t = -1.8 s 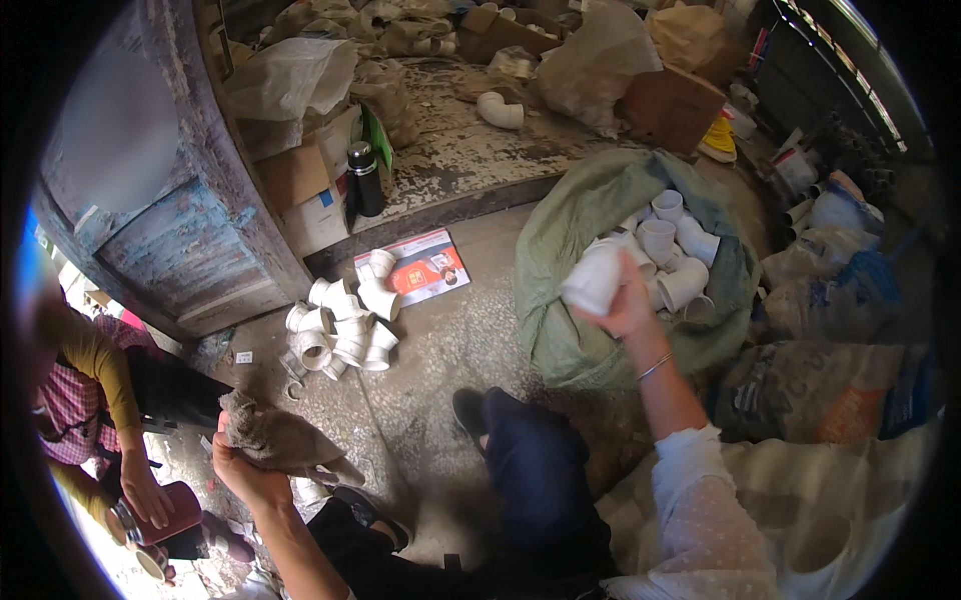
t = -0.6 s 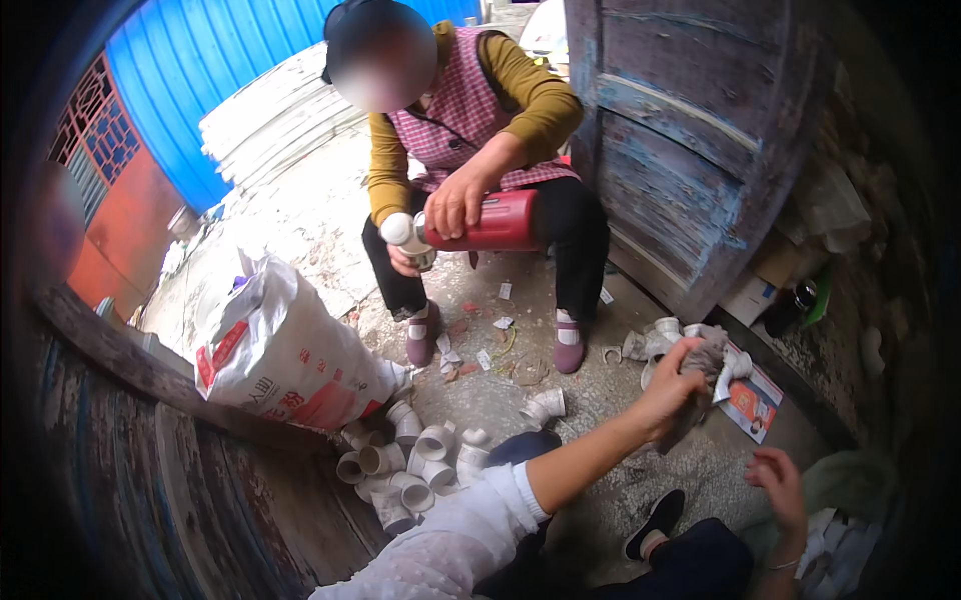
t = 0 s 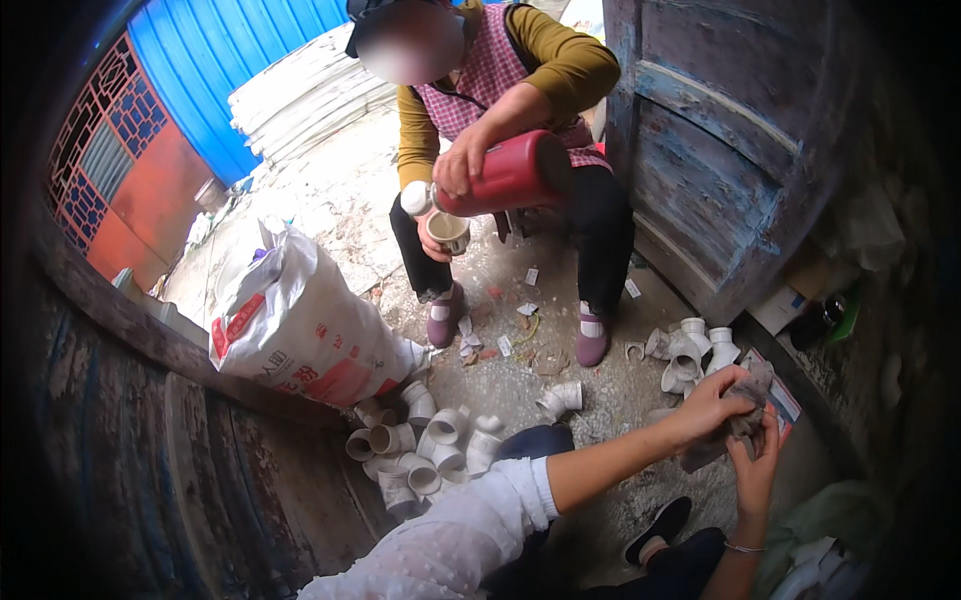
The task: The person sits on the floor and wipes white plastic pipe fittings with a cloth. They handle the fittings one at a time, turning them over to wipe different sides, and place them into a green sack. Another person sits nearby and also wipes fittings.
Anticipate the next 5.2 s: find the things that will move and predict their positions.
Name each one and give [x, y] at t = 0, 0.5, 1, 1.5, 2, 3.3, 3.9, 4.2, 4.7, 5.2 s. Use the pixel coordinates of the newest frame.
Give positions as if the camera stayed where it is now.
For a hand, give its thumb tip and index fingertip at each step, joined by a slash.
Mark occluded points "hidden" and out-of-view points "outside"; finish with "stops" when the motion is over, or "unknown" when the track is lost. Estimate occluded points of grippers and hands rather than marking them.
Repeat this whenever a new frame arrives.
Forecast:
grey-brown cloth: [739, 408] [741, 446] [742, 436] [729, 433] [725, 432] [742, 441] [743, 450] [744, 464] [748, 454] [727, 457]
white plastic elbow pipe fitting: hidden hidden [473, 511] [473, 511] [466, 506] [478, 467] [650, 406] [784, 356] [801, 376] [782, 386]
left hand: [747, 406]/[756, 386] [759, 408]/[760, 390] [414, 414]/[416, 409] [441, 498]/[442, 499] [495, 525]/[499, 520] [469, 461]/[468, 457] [610, 375]/[611, 369] [718, 329]/[718, 339] [731, 346]/[737, 338] [736, 359]/[742, 346]
right hand: [729, 442]/[754, 411] [781, 432]/[786, 412] [802, 408]/[790, 395] [788, 396]/[776, 388] [777, 407]/[774, 407] [798, 413]/[794, 416] [791, 407]/[792, 405] [801, 407]/[801, 406] [805, 411]/[777, 391] [794, 419]/[771, 403]

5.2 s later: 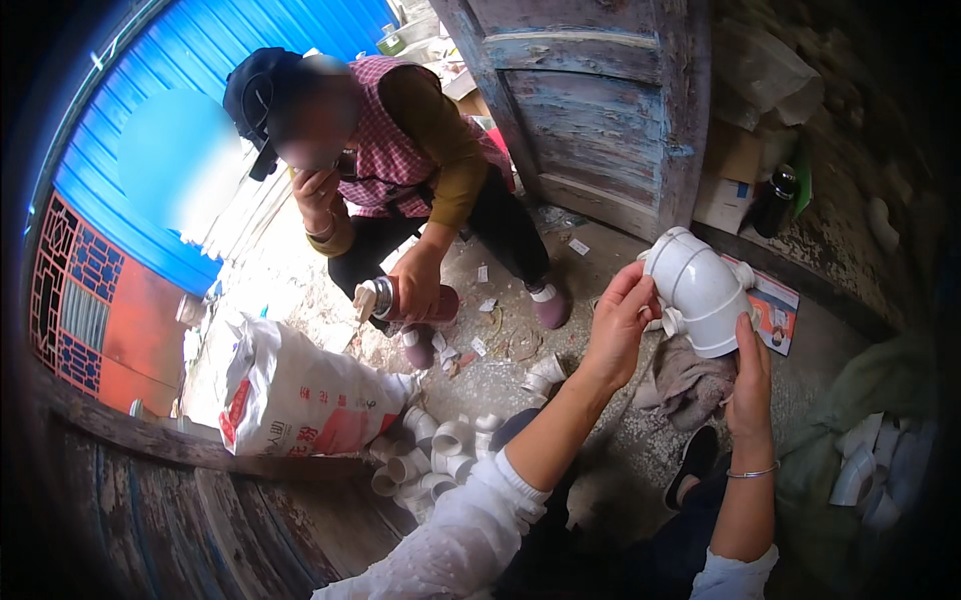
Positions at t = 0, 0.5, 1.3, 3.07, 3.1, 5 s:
grey-brown cloth: [686, 382] [725, 367] [706, 370] [610, 286] [614, 284] [645, 340]
white plastic elbow pipe fitting: [698, 289] [757, 279] [733, 286] [739, 306] [734, 308] [702, 346]
left hand: [653, 279]/[659, 263] [695, 384]/[696, 319] [677, 385]/[698, 327] [604, 287]/[636, 261] [627, 305]/[649, 270] [650, 295]/[661, 299]
right hand: [748, 316]/[718, 309] [797, 315]/[773, 294] [777, 310]/[753, 292] [764, 315]/[753, 291] [756, 315]/[741, 294] [740, 319]/[717, 324]

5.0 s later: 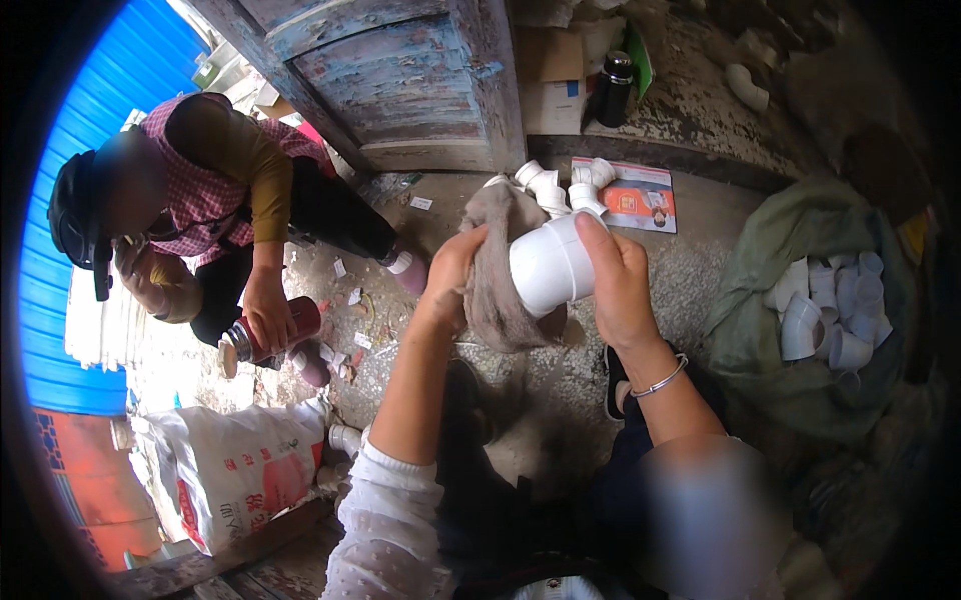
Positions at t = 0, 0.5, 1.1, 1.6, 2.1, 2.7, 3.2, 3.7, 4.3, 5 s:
grey-brown cloth: [495, 277] [467, 237] [518, 271] [495, 286] [522, 310] [519, 242] [472, 257] [469, 291] [454, 254] [444, 283]
white plastic elbow pipe fitting: [553, 264] [556, 237] [563, 259] [531, 307] [585, 270] [550, 199] [520, 237] [532, 277] [506, 231] [510, 255]
left hand: [481, 229]/[499, 228] [430, 261]/[449, 204] [506, 279]/[520, 235] [501, 254]/[521, 258] [515, 242]/[561, 248] [506, 243]/[492, 215] [459, 239]/[443, 191] [478, 249]/[447, 181] [464, 248]/[460, 220] [455, 253]/[464, 218]
right hand: [587, 220]/[563, 235] [618, 196]/[586, 194] [569, 223]/[559, 252] [544, 259]/[539, 293] [622, 195]/[597, 201] [541, 250]/[555, 200] [514, 286]/[559, 210] [570, 272]/[498, 272] [511, 286]/[551, 206] [545, 260]/[514, 230]

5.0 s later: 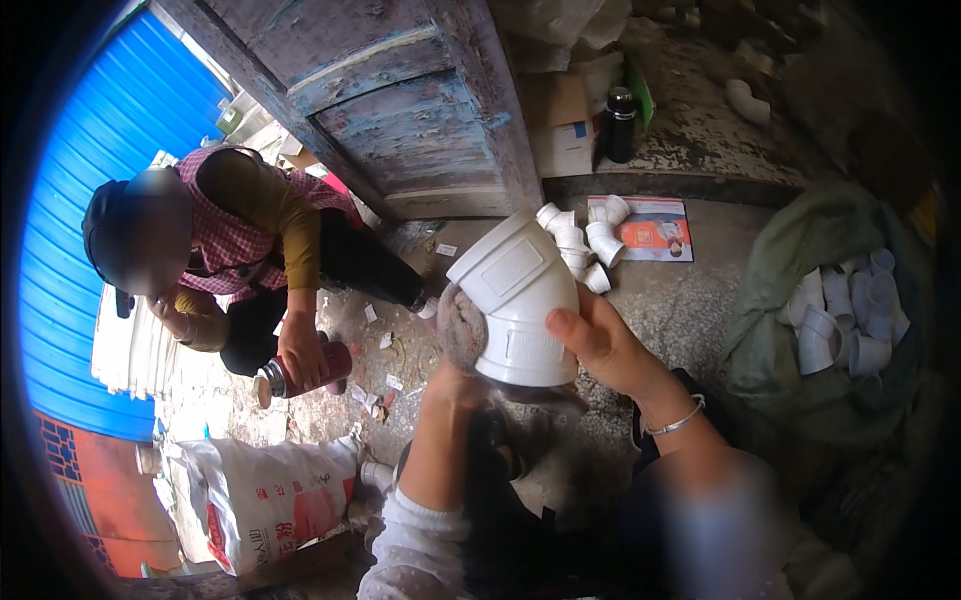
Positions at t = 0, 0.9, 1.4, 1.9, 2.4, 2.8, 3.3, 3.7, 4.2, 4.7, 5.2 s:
grey-brown cloth: [463, 330] [509, 329] [542, 290] [446, 297] [482, 317] [497, 346] [512, 325] [490, 339] [587, 257] [515, 295] [526, 292]
white plastic elbow pipe fitting: [520, 303] [584, 255] [593, 259] [617, 235] [635, 233] [623, 243] [642, 224] [615, 226] [625, 233] [576, 264] [579, 262]
left hand: [470, 303]/[479, 269] [524, 322]/[506, 285] [557, 345]/[581, 299] [396, 305]/[438, 267] [499, 316]/[494, 280] [537, 364]/[553, 309] [501, 364]/[511, 322] [477, 347]/[485, 332] [578, 327]/[568, 253] [552, 331]/[558, 301] [552, 330]/[567, 293]
right hand: [546, 308]/[521, 280] [621, 234]/[575, 233] [617, 247]/[585, 239] [655, 219]/[606, 214] [673, 212]/[626, 206] [670, 217]/[611, 216] [698, 215]/[630, 196] [669, 207]/[599, 209] [648, 213]/[597, 211] [586, 260]/[562, 253] [595, 254]/[568, 257]

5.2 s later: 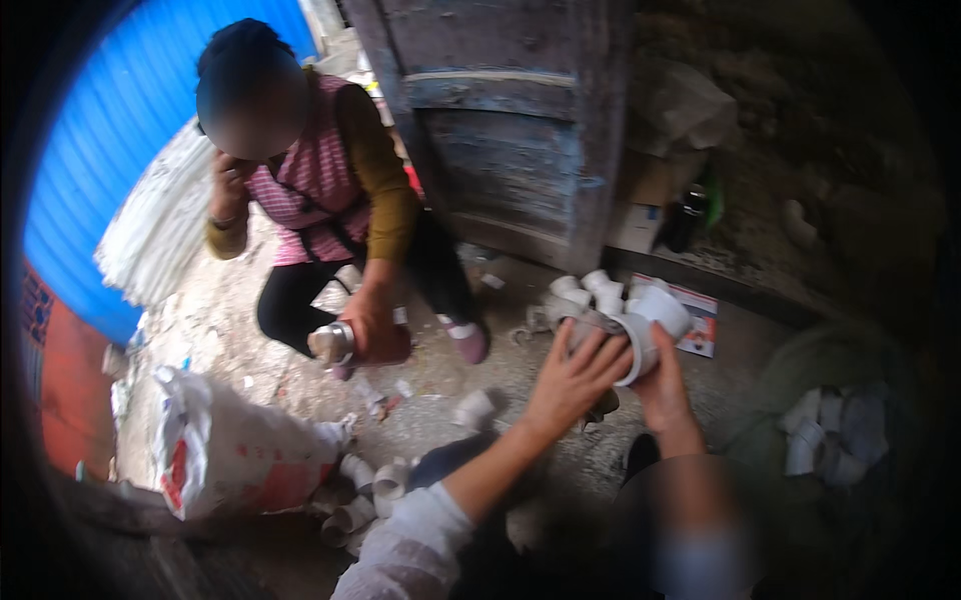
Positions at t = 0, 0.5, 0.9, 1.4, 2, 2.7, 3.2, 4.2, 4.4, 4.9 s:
grey-brown cloth: [593, 342] [585, 346] [599, 369] [602, 375] [543, 335] [572, 367] [563, 438] [600, 349] [582, 383] [605, 386]
white plastic elbow pipe fitting: [646, 330] [629, 339] [646, 383] [644, 358] [676, 319] [618, 375] [652, 332] [664, 349] [641, 359] [645, 364]
left hand: [603, 381]/[629, 353] [596, 390]/[621, 367] [601, 406]/[628, 392] [608, 399]/[625, 362] [519, 327]/[526, 300] [582, 356]/[581, 324] [585, 370]/[599, 367] [592, 371]/[591, 342] [589, 372]/[602, 352] [595, 399]/[610, 385]
right hand: [663, 327]/[634, 323] [654, 331]/[638, 328] [661, 348]/[647, 345] [659, 347]/[676, 322] [719, 312]/[696, 299] [635, 369]/[648, 335] [696, 336]/[702, 309] [687, 332]/[685, 314] [652, 345]/[657, 324] [673, 338]/[673, 321]

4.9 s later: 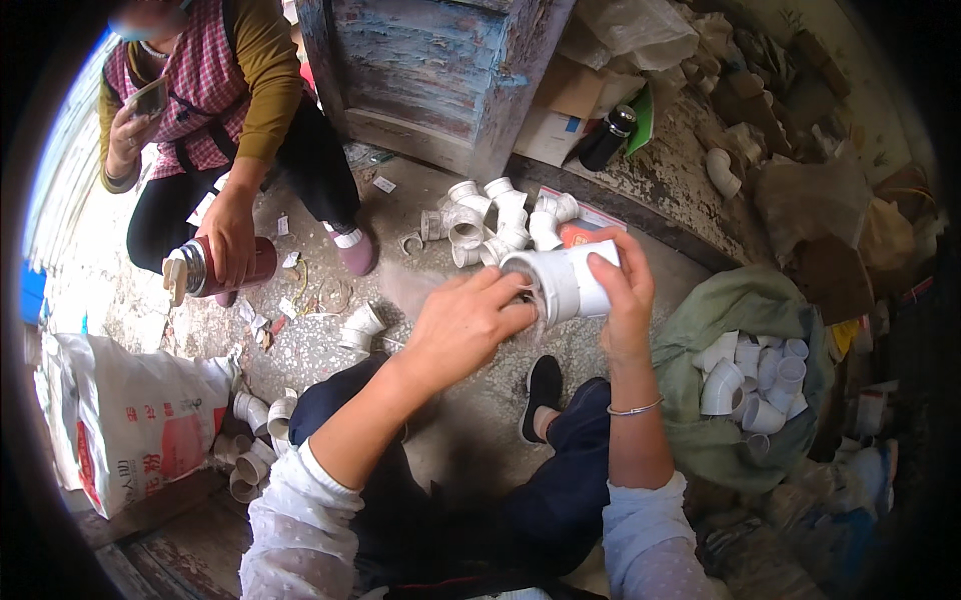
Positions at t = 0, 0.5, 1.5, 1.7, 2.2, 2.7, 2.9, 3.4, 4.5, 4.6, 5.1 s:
grey-brown cloth: [518, 307] [457, 282] [483, 352] [487, 281] [477, 320] [485, 331] [499, 385] [476, 275] [447, 242] [448, 241] [486, 267]
white plastic elbow pipe fitting: [566, 283] [639, 279] [553, 294] [549, 291] [538, 304] [545, 299] [544, 296] [521, 291] [586, 234] [583, 234] [564, 251]
left hand: [506, 322]/[524, 307] [451, 245]/[452, 216] [522, 306]/[523, 281] [511, 287]/[495, 259] [484, 301]/[488, 250] [503, 297]/[505, 262] [521, 298]/[535, 294] [486, 287]/[475, 263] [451, 250]/[439, 207] [466, 258]/[448, 206] [493, 277]/[483, 235]
right hand: [602, 257]/[602, 238] [676, 259]/[637, 221] [588, 290]/[595, 246] [579, 281]/[585, 246] [571, 272]/[567, 250] [575, 294]/[590, 255] [561, 314]/[593, 272] [572, 269]/[592, 233] [607, 264]/[583, 273] [601, 264]/[578, 273] [568, 278]/[556, 286]

